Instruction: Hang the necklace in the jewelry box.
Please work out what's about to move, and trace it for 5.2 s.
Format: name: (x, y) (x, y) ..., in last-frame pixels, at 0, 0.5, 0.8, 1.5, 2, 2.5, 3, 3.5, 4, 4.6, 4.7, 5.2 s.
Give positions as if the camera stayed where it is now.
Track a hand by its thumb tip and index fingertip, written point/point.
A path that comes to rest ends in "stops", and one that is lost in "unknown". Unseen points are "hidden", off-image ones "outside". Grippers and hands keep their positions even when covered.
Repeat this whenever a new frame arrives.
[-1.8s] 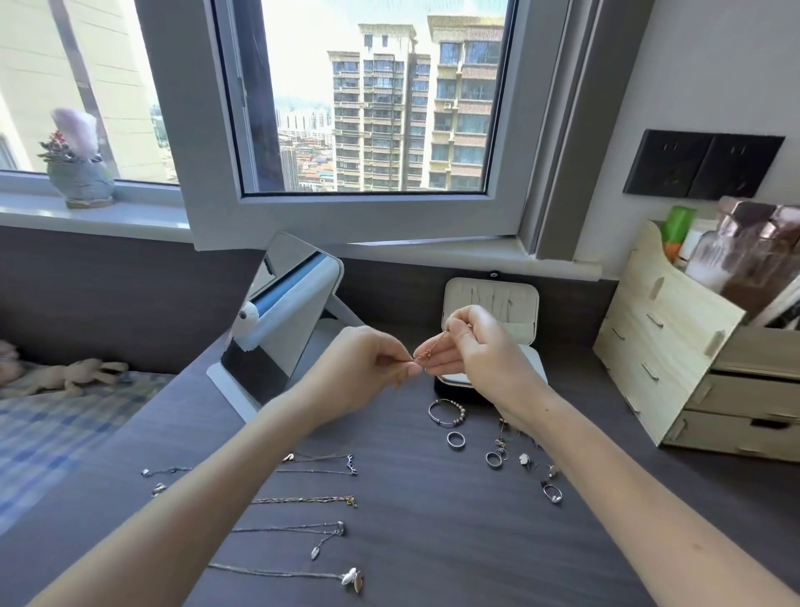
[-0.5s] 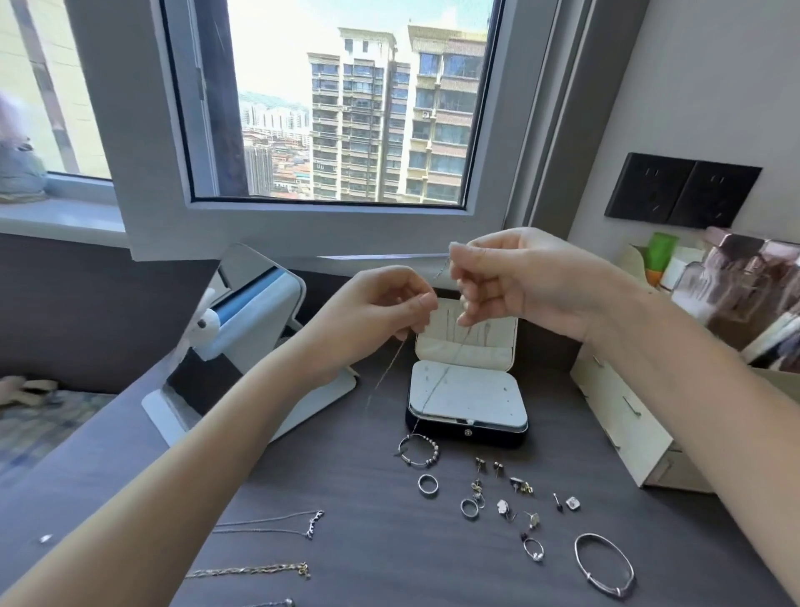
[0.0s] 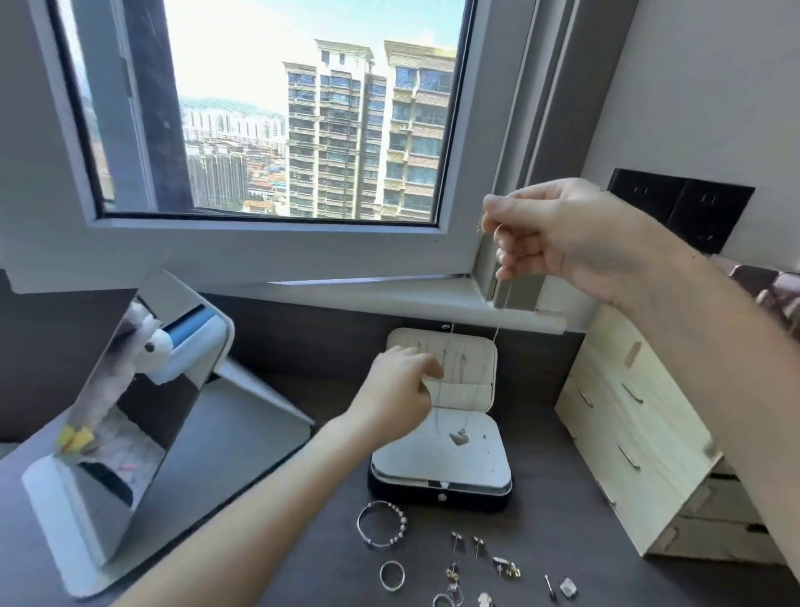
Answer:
thin necklace with heart pendant: (488, 344) (499, 303) (489, 324) (475, 353) (483, 360) stops
silver necklace with curved bar pendant: outside outside outside outside outside outside outside outside outside outside outside (247, 589)
left hand: (411, 378)/(440, 365) (454, 403)/(455, 397) (460, 397)/(460, 398) (464, 351)/(460, 356) (474, 344)/(467, 359) (476, 370)/(466, 369) (469, 392)/(466, 384) (449, 363)/(457, 356) (233, 510)/(242, 520) outside/(216, 597) outside/(227, 598) (251, 587)/outside
right hand: (475, 203)/(477, 229) (492, 204)/(493, 222) (494, 228)/(494, 244) (479, 322)/(480, 333) (483, 335)/(482, 345) (491, 334)/(495, 350) (491, 347)/(488, 352) (500, 381)/(482, 366) outside outside outside (291, 527)/(298, 558)

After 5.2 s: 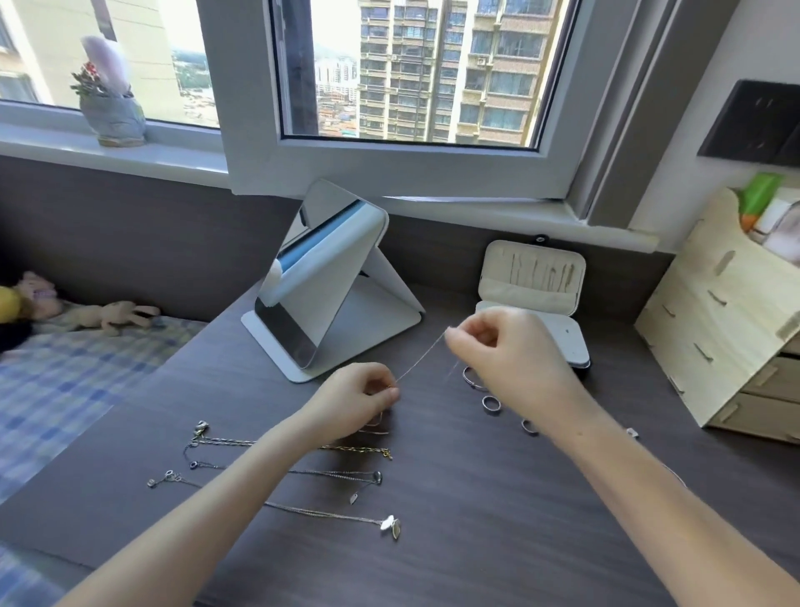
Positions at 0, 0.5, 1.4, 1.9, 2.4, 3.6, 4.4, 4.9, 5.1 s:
silver necklace with curved bar pendant: (419, 359) (503, 377) (569, 410) (542, 334) (538, 288) (518, 222) (503, 249) (500, 257) (499, 261)
left hand: (396, 391)/(393, 398) (413, 330)/(412, 339) (651, 306)/(589, 321) (672, 248)/(586, 234) (615, 145)/(574, 186) (477, 296)/(488, 291) (478, 290)/(488, 291) (495, 246)/(495, 245) (490, 248)/(488, 252)
right hand: (446, 326)/(450, 345) (590, 386)/(595, 413) (552, 354)/(551, 361) (542, 269)/(527, 275) (520, 213)/(517, 227) (518, 147)/(517, 154) (504, 202)/(501, 209) (500, 232)/(500, 238) (504, 235)/(507, 242)

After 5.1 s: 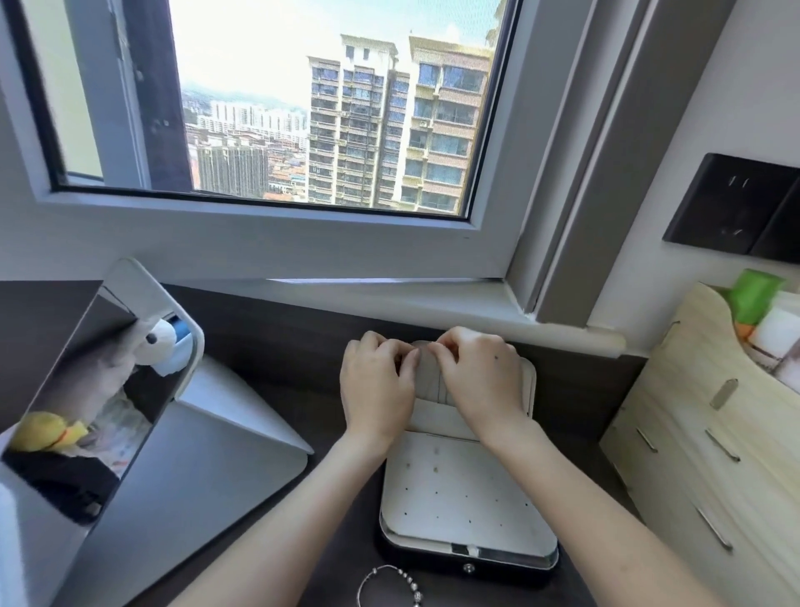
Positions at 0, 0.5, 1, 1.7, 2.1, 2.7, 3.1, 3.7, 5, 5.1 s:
gold chain necklace: hidden hidden hidden hidden outside hidden hidden hidden (498, 320) (498, 319)
left hand: (412, 349)/(409, 354) (407, 350)/(398, 374) (388, 394)/(387, 391) outside outside outside outside outside (432, 425)/(437, 429) (433, 425)/(440, 427)
right hand: (429, 335)/(434, 341) (440, 344)/(440, 365) (445, 367)/(440, 366) outside outside outside outside outside (500, 197)/(502, 211) (492, 202)/(494, 214)

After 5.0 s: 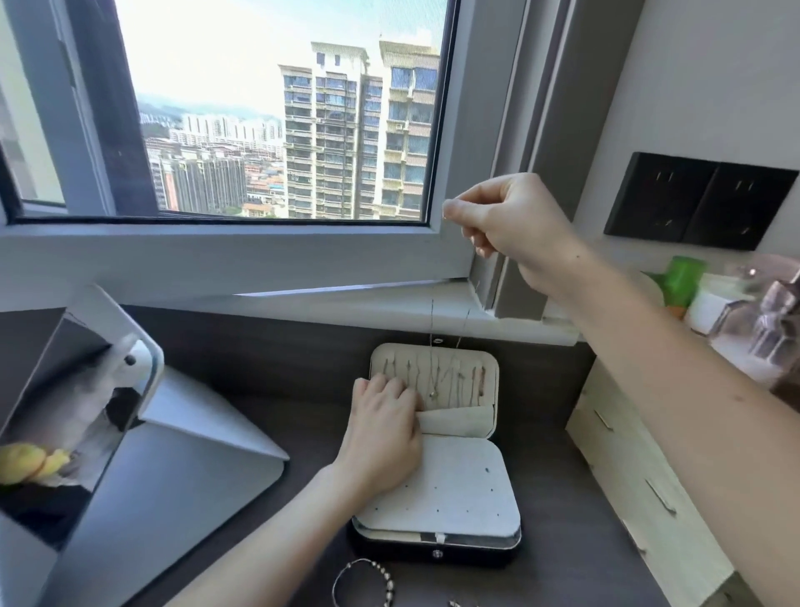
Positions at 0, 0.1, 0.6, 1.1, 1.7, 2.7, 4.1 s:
gold chain necklace: (448, 319) (449, 318) (445, 351) (434, 373) stops
left hand: (403, 423)/(409, 426) (403, 423)/(411, 424) (396, 427)/(414, 419) (417, 375)/(418, 372) (422, 352)/(412, 379) (393, 384)/(392, 390) outside
right hand: (444, 204)/(447, 217) (438, 209)/(441, 220) (433, 283)/(434, 295) (432, 341)/(427, 346) (458, 349)/(458, 353) (484, 408)/(459, 387) outside

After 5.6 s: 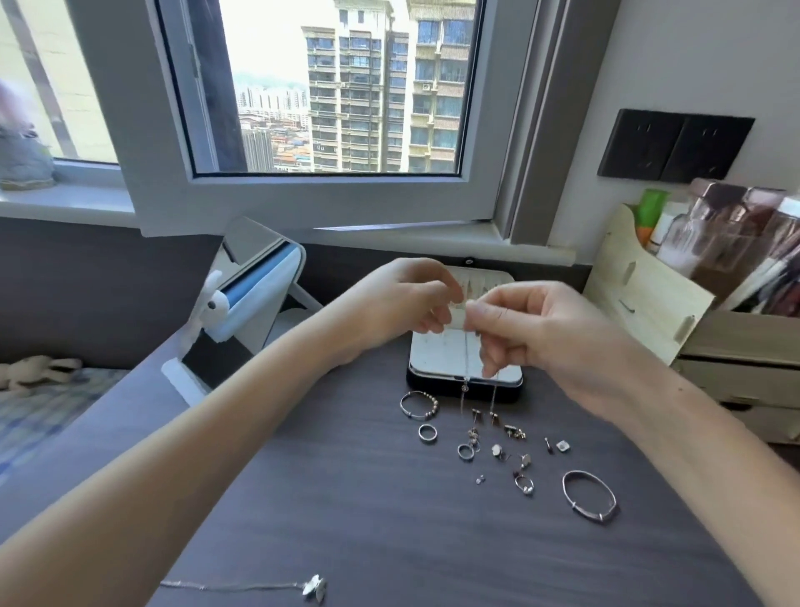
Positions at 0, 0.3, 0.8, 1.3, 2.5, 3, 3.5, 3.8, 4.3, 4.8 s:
silver necklace with small charm and tag: (472, 382) (514, 292) (492, 251) (490, 250) (487, 289) (484, 292) stops
silver necklace with butterfly pendant: (238, 587) (238, 587) (238, 587) (238, 587) (238, 587) (238, 587) (238, 587) (238, 587) (238, 587) (312, 558)
left hand: (451, 299)/(466, 305) (423, 297)/(445, 297) (455, 322)/(467, 318) (483, 311)/(472, 324) (477, 268)/(474, 272) (480, 304)/(466, 299) (469, 327)/(462, 316) (436, 305)/(433, 309) (300, 474)/(293, 480) (355, 506)/(364, 521)
right hand: (457, 308)/(462, 331) (506, 200)/(507, 221) (488, 184)/(488, 200) (495, 182)/(493, 195) (486, 266)/(487, 277) (491, 270)/(495, 285) (496, 291)/(493, 295) (452, 325)/(453, 330) (289, 593)/(294, 565) (357, 490)/(345, 487)

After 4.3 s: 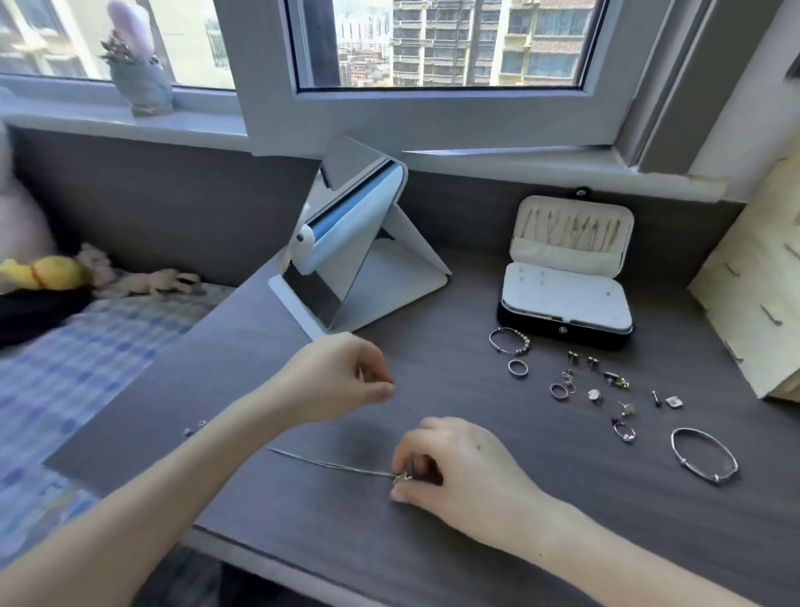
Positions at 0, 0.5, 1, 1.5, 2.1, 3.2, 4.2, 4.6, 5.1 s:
silver necklace with butterfly pendant: (312, 462) (405, 463) (474, 409) (523, 368) (569, 440) (617, 250) (582, 158) (572, 170) (576, 172)
left hand: (393, 386)/(387, 390) (454, 417)/(461, 432) (490, 395)/(495, 398) (424, 320)/(421, 331) (577, 347)/(587, 335) (602, 104)/(602, 178) (523, 260)/(536, 262) (519, 261)/(532, 261) (520, 263)/(540, 255)
right hand: (384, 482)/(388, 461) (459, 402)/(447, 398) (517, 371)/(493, 361) (664, 388)/(633, 371) (563, 465)/(556, 440) (603, 126)/(608, 170) (583, 54)/(580, 79) (571, 90)/(569, 114) (588, 83)/(584, 109)

